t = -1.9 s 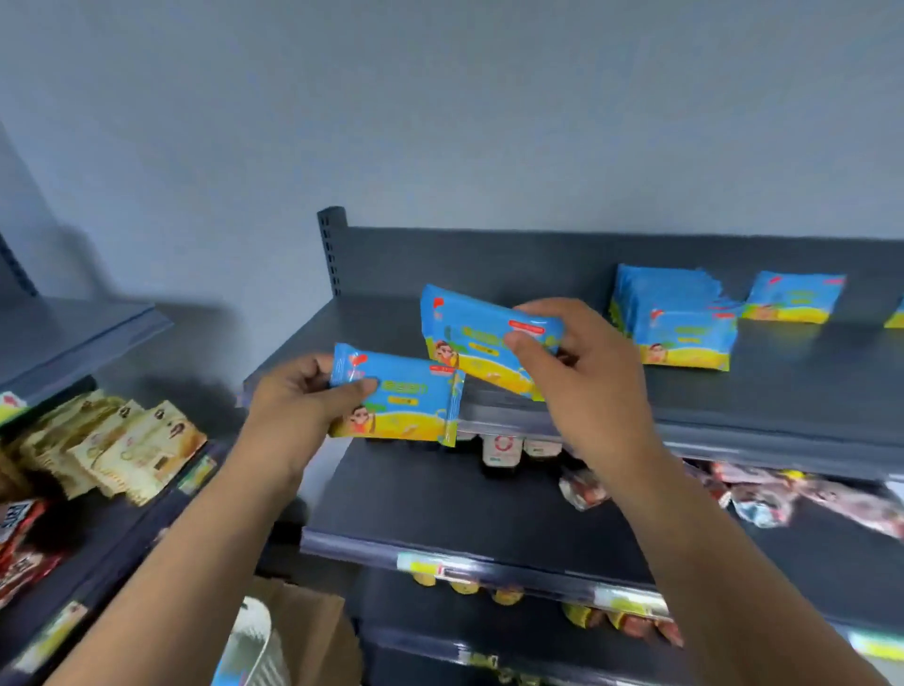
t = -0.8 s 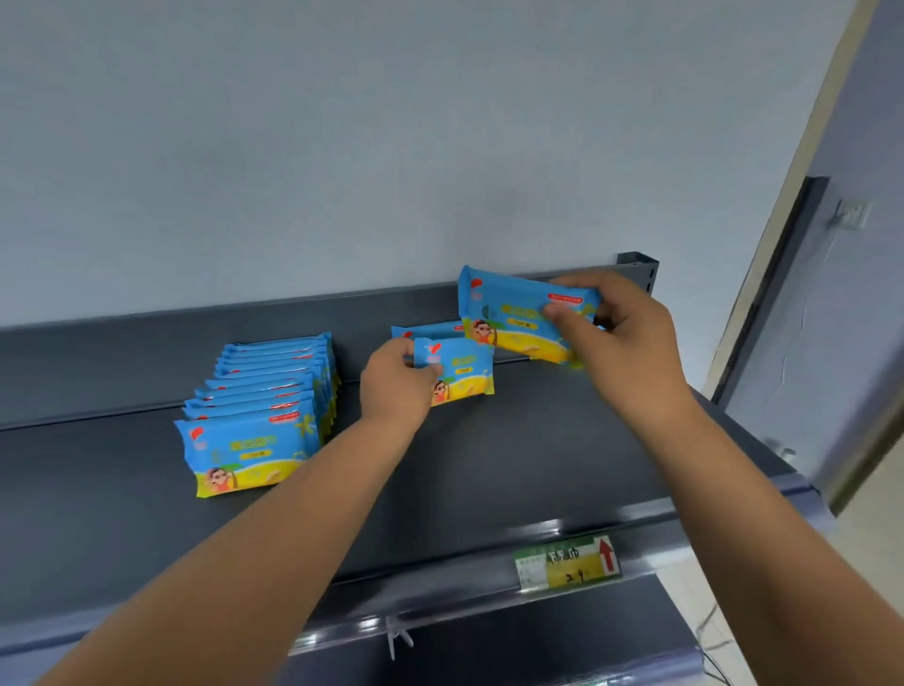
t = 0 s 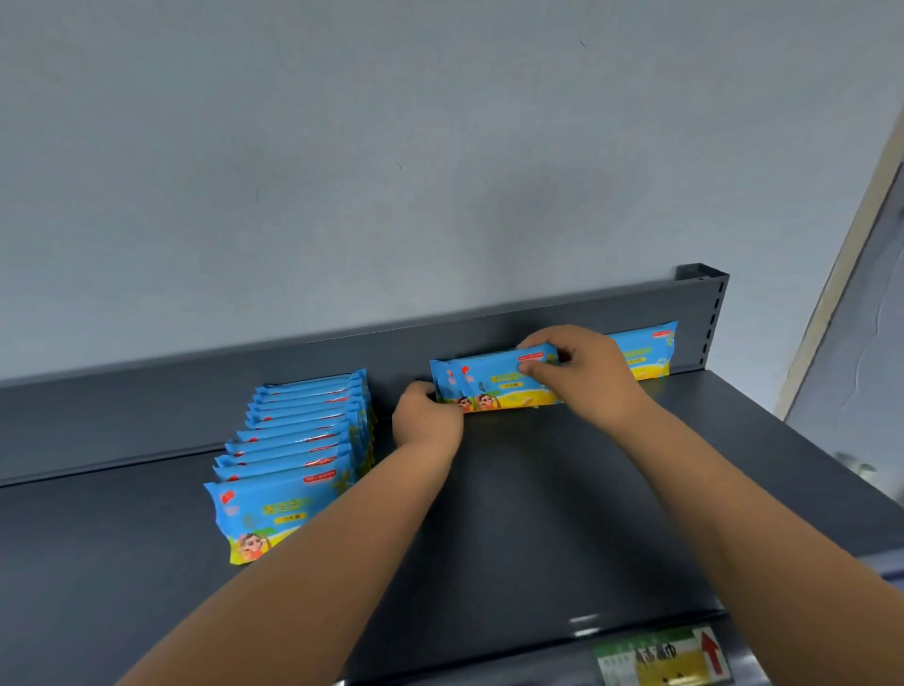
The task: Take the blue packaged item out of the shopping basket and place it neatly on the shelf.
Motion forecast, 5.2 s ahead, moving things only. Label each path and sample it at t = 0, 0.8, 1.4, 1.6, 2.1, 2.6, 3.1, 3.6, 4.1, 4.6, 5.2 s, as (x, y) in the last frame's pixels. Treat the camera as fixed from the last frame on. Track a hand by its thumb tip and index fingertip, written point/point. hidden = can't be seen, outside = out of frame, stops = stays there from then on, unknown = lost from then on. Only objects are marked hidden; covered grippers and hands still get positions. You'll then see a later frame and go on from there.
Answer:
blue and yellow wipes pack: (504, 380) (486, 393) stops
left hand: (452, 413)/(441, 388) (460, 383)/(433, 395) (486, 382)/(463, 389) (439, 387)/(406, 407) (50, 526)/(32, 517) outside unknown
right hand: (524, 365)/(522, 352) (504, 374)/(526, 337) (496, 363)/(506, 345) (469, 367)/(481, 355) (63, 501)/(114, 468) outside unknown

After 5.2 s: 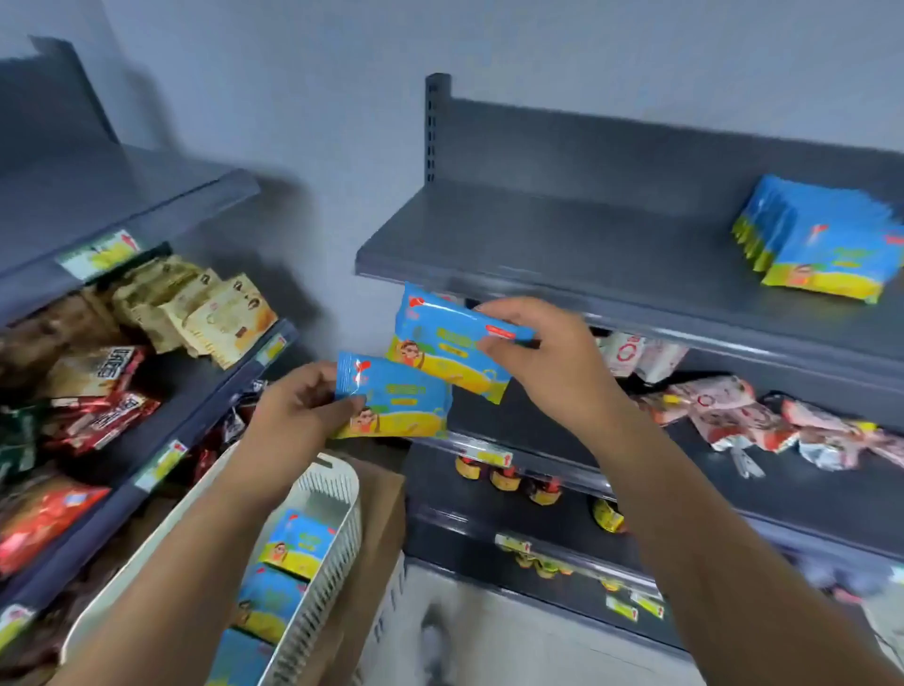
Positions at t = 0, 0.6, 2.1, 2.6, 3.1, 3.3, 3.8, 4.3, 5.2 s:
blue and yellow wipes pack: (393, 397) (853, 346) outside hidden hidden hidden hidden hidden hidden
blue and yellow wipes pack: (458, 344) outside outside outside outside outside stops
left hand: (357, 409)/(361, 388) (804, 342)/(814, 317) outside outside outside outside outside (746, 253)/(684, 265) (209, 562)/(189, 585)
right hand: (483, 338)/(474, 315) outside outside outside outside outside outside (788, 231)/(781, 240) (229, 503)/(239, 494)

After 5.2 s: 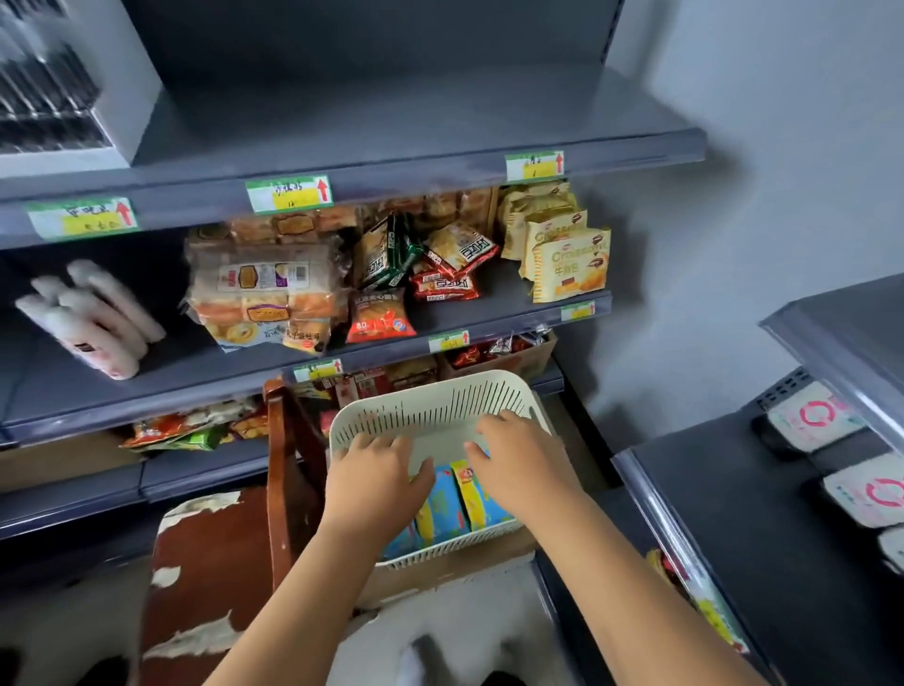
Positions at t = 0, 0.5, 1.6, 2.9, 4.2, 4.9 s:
blue and yellow wipes pack: (400, 535) (400, 535) (395, 505) hidden hidden hidden
blue and yellow wipes pack: (482, 494) (482, 494) (477, 461) hidden hidden hidden
left hand: (428, 464)/(407, 461) (395, 495)/(389, 469) (400, 476)/(386, 470) unknown
right hand: (469, 435)/(478, 430) (475, 478)/(484, 463) (494, 464)/(485, 451) unknown

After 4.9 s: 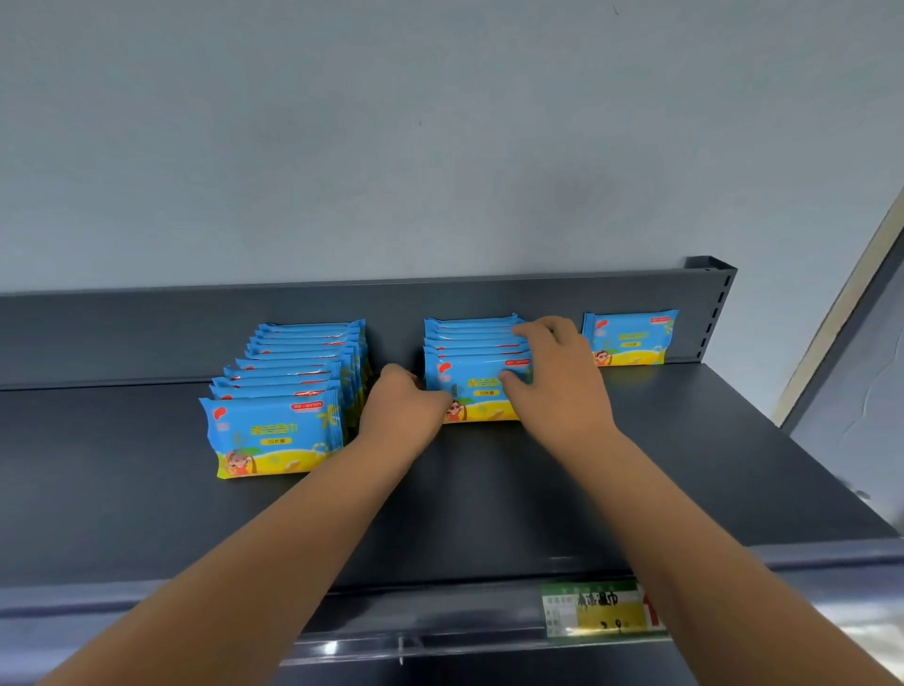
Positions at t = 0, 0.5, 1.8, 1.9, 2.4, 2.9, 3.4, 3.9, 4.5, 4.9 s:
blue and yellow wipes pack: hidden hidden outside outside outside outside outside outside outside (342, 590)
blue and yellow wipes pack: hidden hidden outside outside outside outside outside outside outside (459, 508)
left hand: (446, 389)/(417, 378) (322, 394)/(293, 391) outside outside outside outside outside outside outside (274, 605)/(277, 557)
right hand: (508, 370)/(518, 330) (368, 377)/(387, 349) outside outside outside outside outside outside outside (477, 474)/(470, 452)

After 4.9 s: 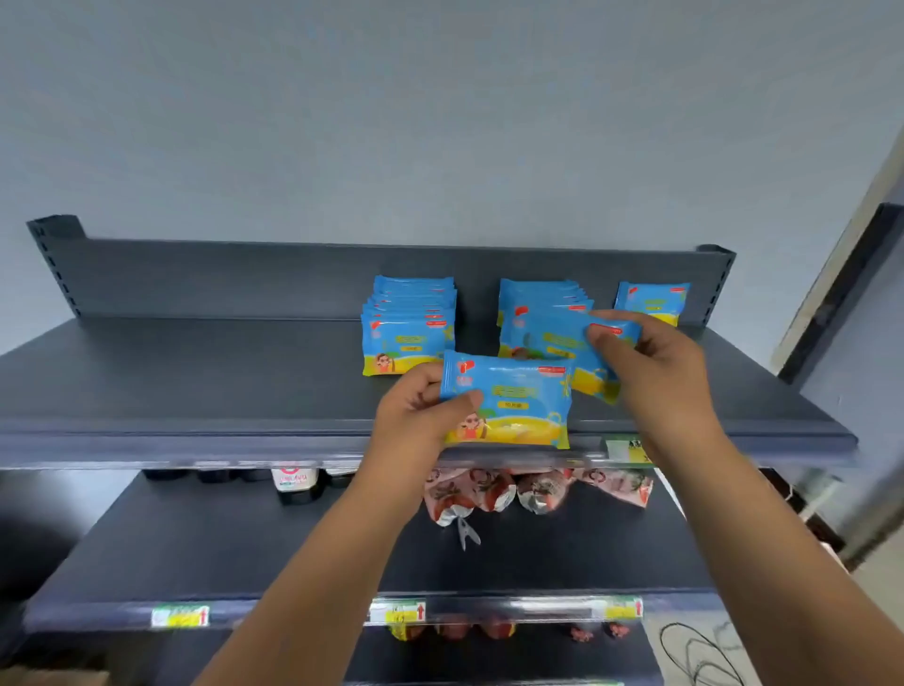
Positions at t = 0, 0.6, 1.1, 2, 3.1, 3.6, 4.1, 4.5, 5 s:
blue and yellow wipes pack: (506, 402) (569, 346) (552, 332) (524, 326) hidden hidden hidden hidden hidden
blue and yellow wipes pack: (582, 349) (658, 290) (626, 287) (566, 336) stops
left hand: (475, 400)/(469, 381) (548, 345)/(545, 333) (533, 331)/(519, 332) (544, 344)/(519, 325) (554, 305)/(536, 283) (440, 370)/(412, 365) outside outside outside
right hand: (595, 328)/(590, 318) (684, 279)/(681, 271) (651, 276)/(650, 268) (586, 317)/(597, 314) (602, 315)/(611, 299) (459, 358)/(467, 349) (15, 604)/(86, 579) outside outside

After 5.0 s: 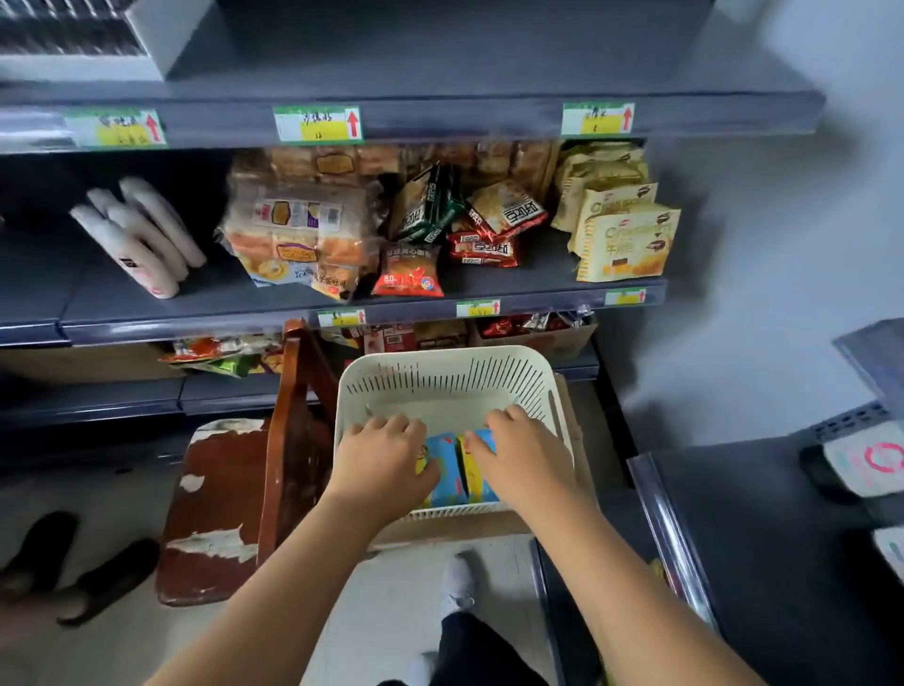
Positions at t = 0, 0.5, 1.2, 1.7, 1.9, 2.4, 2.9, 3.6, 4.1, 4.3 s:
blue and yellow wipes pack: (442, 471) (442, 471) (439, 463) (421, 411) (421, 372) (623, 452) outside hidden hidden hidden
blue and yellow wipes pack: (479, 464) (479, 464) (481, 465) (485, 409) (517, 384) outside hidden hidden hidden hidden
left hand: (433, 463)/(413, 450) (441, 456)/(421, 431) (418, 471)/(427, 448) (394, 419)/(395, 398) (394, 389)/(393, 371) (581, 455)/(617, 424) outside unknown
right hand: (469, 428)/(488, 430) (482, 449)/(495, 436) (491, 491)/(490, 486) (502, 401)/(502, 400) (544, 388)/(540, 391) outside unknown

